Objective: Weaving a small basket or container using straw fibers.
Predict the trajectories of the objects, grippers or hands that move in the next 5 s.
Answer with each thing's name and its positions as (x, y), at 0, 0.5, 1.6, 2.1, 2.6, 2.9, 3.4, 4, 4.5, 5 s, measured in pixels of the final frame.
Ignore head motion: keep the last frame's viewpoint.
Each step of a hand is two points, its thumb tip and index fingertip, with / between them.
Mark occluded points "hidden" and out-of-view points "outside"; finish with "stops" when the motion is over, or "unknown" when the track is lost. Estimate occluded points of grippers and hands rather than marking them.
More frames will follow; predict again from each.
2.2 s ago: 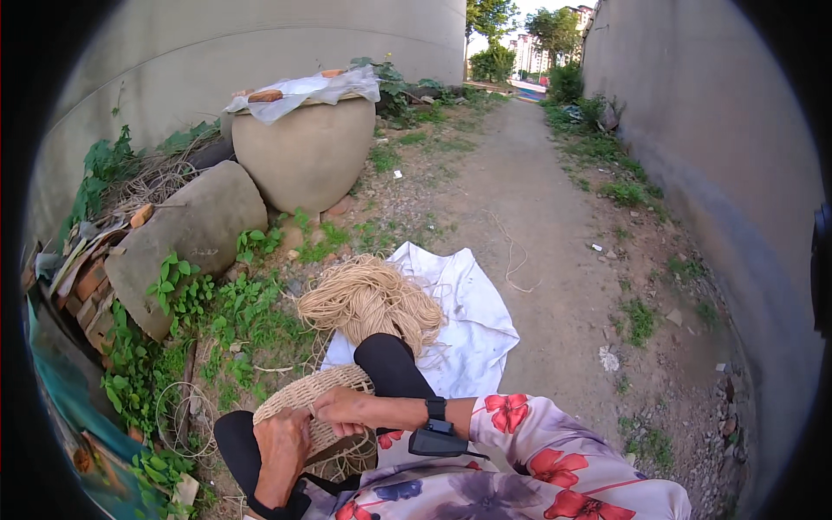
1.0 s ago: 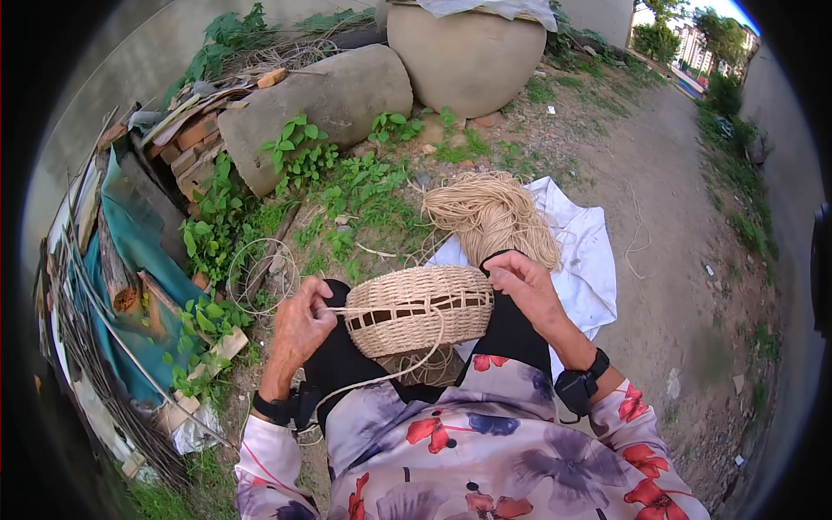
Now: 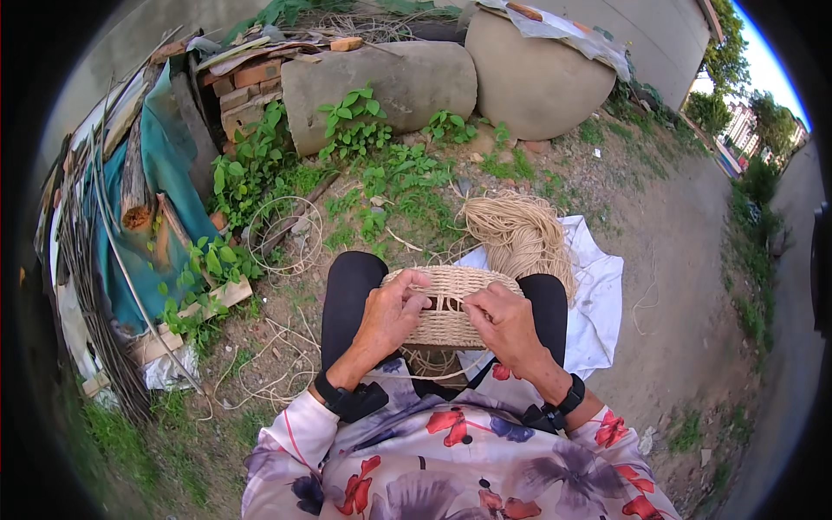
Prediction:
long straw weaving strand: (439, 377) (447, 376) (441, 370) (440, 369) (444, 359) (455, 355) (460, 355) (445, 333) (472, 303) (442, 308)
left hand: (423, 294)/(427, 281) (438, 313)/(440, 269) (447, 306)/(448, 280) (435, 303)/(441, 277) (386, 292)/(392, 267) (385, 294)/(389, 268) (366, 290)/(362, 278) (384, 313)/(378, 311) (397, 312)/(399, 305) (258, 290)/(255, 292)
right hand: (471, 309)/(472, 307) (461, 294)/(466, 295) (459, 321)/(459, 313) (462, 308)/(462, 304) (495, 294)/(497, 280) (521, 297)/(522, 291) (530, 300)/(528, 295) (524, 304)/(528, 312) (568, 286)/(560, 294) (580, 287)/(570, 293)

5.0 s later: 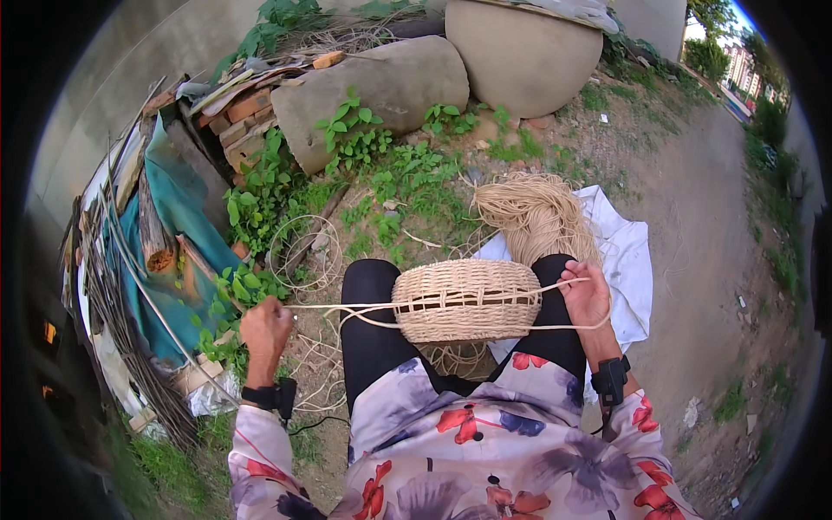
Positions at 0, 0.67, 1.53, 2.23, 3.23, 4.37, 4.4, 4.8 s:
long straw weaving strand: (449, 304) (496, 303) (355, 326) (453, 305) (458, 307) (445, 307) (444, 307) (421, 310)
left hand: (276, 313)/(274, 315) (413, 318)/(413, 313) (207, 365)/(197, 358) (434, 310)/(436, 305) (407, 312)/(405, 316) stops
right hand: (590, 261)/(581, 268) (581, 261)/(574, 268) (547, 278)/(544, 282) (491, 310)/(483, 305) (535, 304)/(527, 298) (512, 309)/(500, 301) (509, 311)/(496, 303) (457, 320)/(448, 314)

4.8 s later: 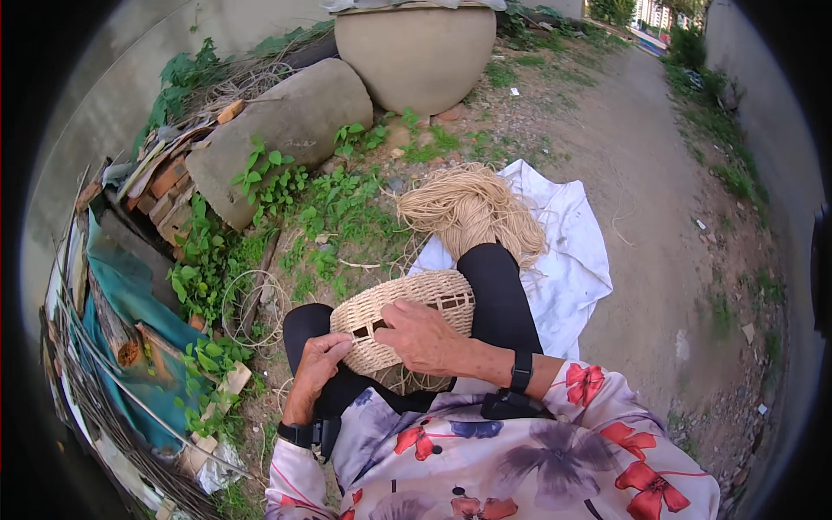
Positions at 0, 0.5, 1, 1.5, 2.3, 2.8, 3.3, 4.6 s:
long straw weaving strand: (364, 338) (416, 324) (416, 317) (417, 318) (419, 313) (400, 319) stops
left hand: (350, 345)/(356, 344) (403, 331)/(408, 330) (389, 325)/(385, 322) (387, 323)/(383, 317) (399, 328)/(391, 321) (381, 323)/(369, 332) (369, 336)/(359, 346) (378, 317)/(378, 306)
right hand: (398, 339)/(388, 336) (477, 294)/(474, 289) (460, 318)/(457, 311) (454, 322)/(455, 313) (449, 310)/(455, 305) (462, 302)/(462, 298) (471, 304)/(458, 299) (423, 312)/(426, 311)

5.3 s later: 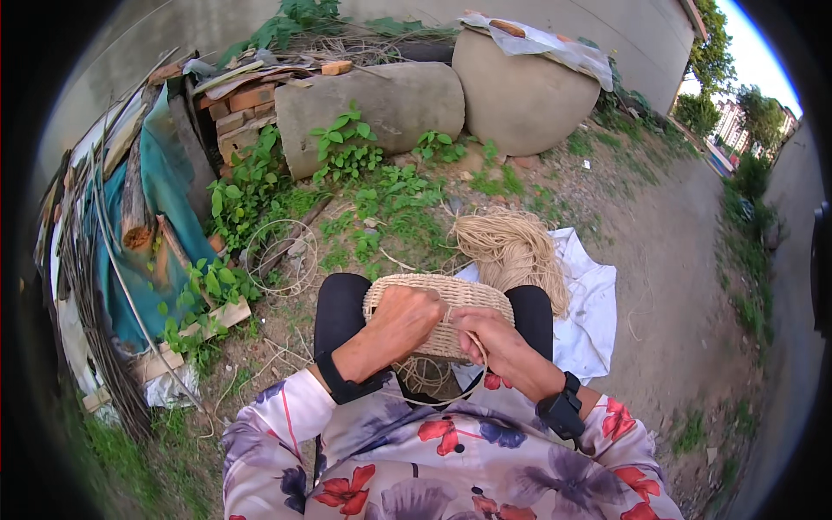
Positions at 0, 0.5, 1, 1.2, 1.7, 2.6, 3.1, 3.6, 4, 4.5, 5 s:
small woven straw basket: (439, 313) (442, 314) (446, 312) (446, 312) (440, 312) (462, 317) (445, 313) stops
long straw weaving strand: (482, 364) (465, 358) (413, 370) (404, 371) (425, 371) (400, 369) (443, 356) (442, 356) (438, 356) (432, 359) (451, 367)
left hand: (432, 316)/(429, 314) (419, 320)/(418, 311) (392, 310)/(389, 291) (410, 299)/(405, 273) (412, 314)/(420, 295) (409, 315)/(420, 266) (387, 298)/(385, 273) (370, 270)/(371, 262) (363, 296)/(355, 284) (385, 314)/(375, 312) (375, 317)/(376, 297)
right hand: (459, 321)/(448, 321) (508, 315)/(505, 304) (443, 304)/(441, 289) (429, 323)/(428, 306) (449, 313)/(454, 312) (428, 322)/(432, 313) (505, 311)/(506, 304) (520, 317)/(516, 316) (520, 319)/(517, 317) (516, 321)/(514, 320) (489, 342)/(486, 332)

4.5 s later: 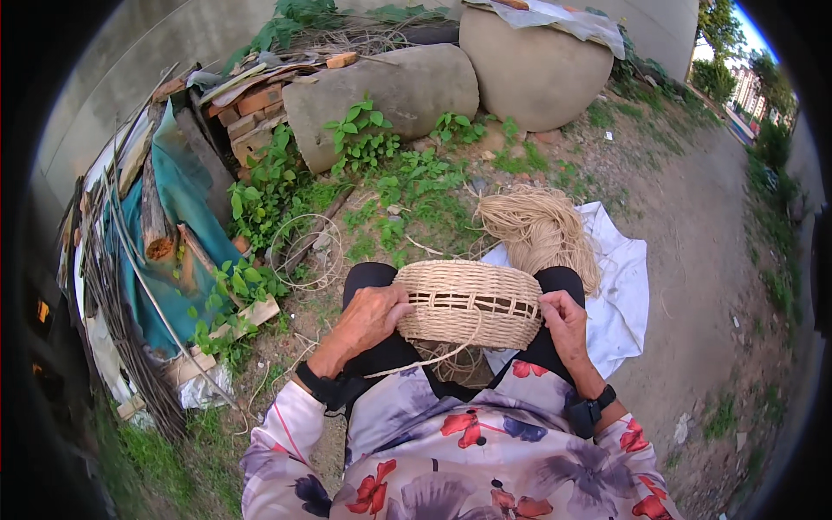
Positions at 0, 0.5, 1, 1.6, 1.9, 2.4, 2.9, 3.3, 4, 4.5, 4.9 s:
long straw weaving strand: (458, 348) (477, 356) (442, 299) (460, 297) (394, 303) (457, 300) (397, 310) (466, 301) (470, 308) (459, 307) (444, 304)
left hand: (408, 304)/(398, 303) (397, 308)/(397, 287) (299, 298)/(295, 295) (380, 301)/(382, 297) (238, 308)/(238, 302) (387, 307)/(386, 304) (328, 306)/(326, 301) (437, 300)/(440, 293) (432, 310)/(433, 305) (432, 306)/(431, 303) (408, 312)/(402, 300)
right hand: (544, 305)/(542, 304) (515, 329)/(511, 318) (572, 283)/(565, 295) (575, 289)/(567, 297) (581, 292)/(572, 301) (573, 294)/(562, 302) (560, 299)/(552, 304) (504, 315)/(499, 305) (540, 307)/(532, 300) (507, 321)/(493, 312) (507, 322)/(491, 310)

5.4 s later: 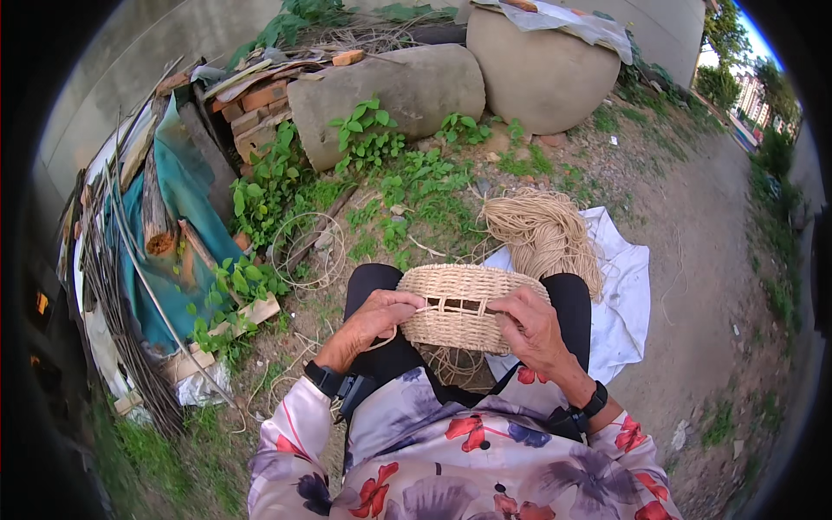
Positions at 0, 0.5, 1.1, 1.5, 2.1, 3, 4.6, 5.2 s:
small woven straw basket: (468, 307) (478, 308) (483, 307) (494, 306) (494, 306) (477, 299) (477, 302) (472, 303)
long straw weaving strand: (393, 333) (439, 346) (455, 337) (483, 361) (498, 367) (497, 362) (478, 351) (492, 367)
left hand: (415, 310)/(423, 307) (465, 319)/(473, 318) (487, 313)/(493, 314) (510, 314)/(514, 296) (507, 284)/(504, 274) (471, 300)/(475, 295) (374, 290)/(373, 275) (444, 289)/(446, 274)
right hand: (508, 318)/(500, 307) (530, 323)/(519, 313) (533, 325)/(521, 317) (494, 321)/(496, 254) (527, 308)/(521, 295) (492, 309)/(489, 318) (543, 298)/(537, 292) (492, 294)/(491, 287)

